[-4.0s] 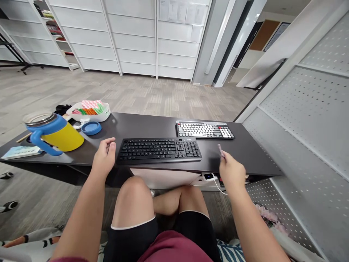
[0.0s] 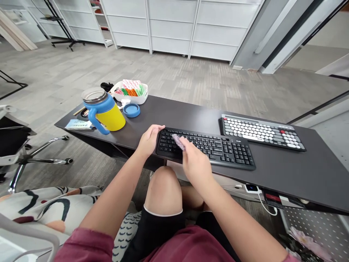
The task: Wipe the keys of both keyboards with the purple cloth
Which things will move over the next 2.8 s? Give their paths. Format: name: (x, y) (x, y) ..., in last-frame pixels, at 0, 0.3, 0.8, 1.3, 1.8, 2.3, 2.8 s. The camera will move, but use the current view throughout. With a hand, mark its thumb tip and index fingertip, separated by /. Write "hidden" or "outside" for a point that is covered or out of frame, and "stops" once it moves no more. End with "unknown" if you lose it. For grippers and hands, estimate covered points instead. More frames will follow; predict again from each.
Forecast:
purple patterned cloth: (178, 141) (161, 164) (162, 147) (177, 144) (168, 172) (212, 185) (259, 174)
left hand: (157, 127)/(163, 128) (156, 127)/(163, 128) (154, 126)/(161, 128) (154, 125)/(162, 128) (153, 124)/(161, 128) (157, 125)/(160, 128) (165, 130)/(163, 131)
right hand: (185, 151)/(178, 140) (166, 170)/(159, 162) (167, 157)/(160, 148) (182, 153)/(176, 142) (175, 166)/(167, 164) (221, 181)/(212, 176) (270, 169)/(262, 165)

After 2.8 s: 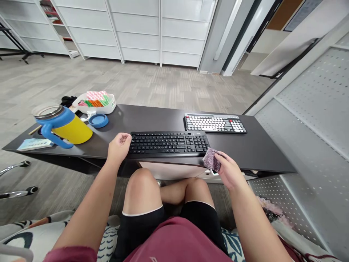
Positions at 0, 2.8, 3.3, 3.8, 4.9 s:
purple patterned cloth: (213, 159) (231, 153) stops
right hand: (214, 153)/(213, 152) (193, 240)/(202, 246) (202, 181)/(201, 190) (185, 213)/(184, 221) (191, 194)/(204, 200)

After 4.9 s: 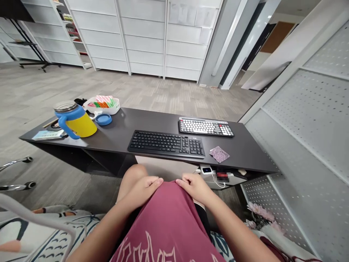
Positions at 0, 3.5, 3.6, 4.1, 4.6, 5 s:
purple patterned cloth: (219, 154) (219, 154) (219, 154) (219, 154) (216, 147) (215, 143)

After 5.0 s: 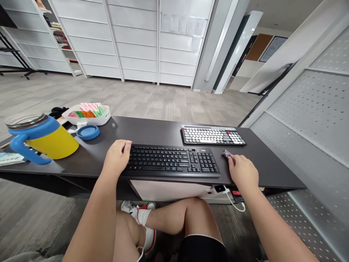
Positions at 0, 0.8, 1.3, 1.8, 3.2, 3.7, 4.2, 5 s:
purple patterned cloth: (228, 154) (229, 157) (227, 155) (245, 158) hidden (233, 153) (232, 154) (253, 149)
black keyboard: (170, 161) (170, 161) (170, 161) (170, 161) (170, 161) (170, 161) (181, 162) (190, 158)
left hand: (130, 143)/(133, 144) (130, 142)/(134, 143) (129, 154)/(130, 154) (134, 157)/(132, 154) (138, 152)/(133, 148) (135, 149)/(136, 148) (124, 147)/(131, 148) (152, 147)/(154, 147)
right hand: (231, 158)/(231, 161) (232, 160)/(233, 158) (232, 160)/(234, 158) (254, 154)/(252, 156) unknown

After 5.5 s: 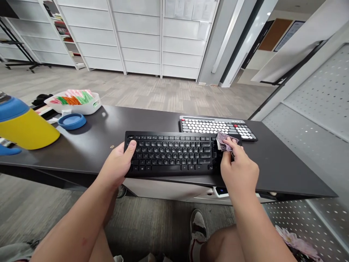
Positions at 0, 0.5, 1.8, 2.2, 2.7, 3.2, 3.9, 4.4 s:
purple patterned cloth: (225, 141) (217, 146) (204, 147) (196, 152) (189, 155) (186, 158) (166, 174) (165, 174)
left hand: (136, 140)/(141, 143) (136, 141)/(142, 144) (132, 143)/(142, 144) (131, 142)/(143, 144) (128, 142)/(142, 143) (130, 143)/(142, 143) stops
right hand: (229, 151)/(225, 141) (220, 154)/(216, 142) (207, 158)/(201, 146) (200, 161)/(193, 151) (193, 166)/(187, 157) (190, 168)/(184, 160) (172, 185)/(164, 178) (169, 186)/(162, 179)

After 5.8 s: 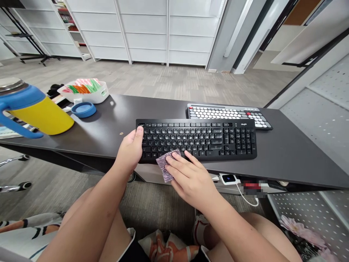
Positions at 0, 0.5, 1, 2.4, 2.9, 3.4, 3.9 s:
purple patterned cloth: (168, 165) hidden hidden (245, 133) (239, 133) (228, 133) (225, 133)

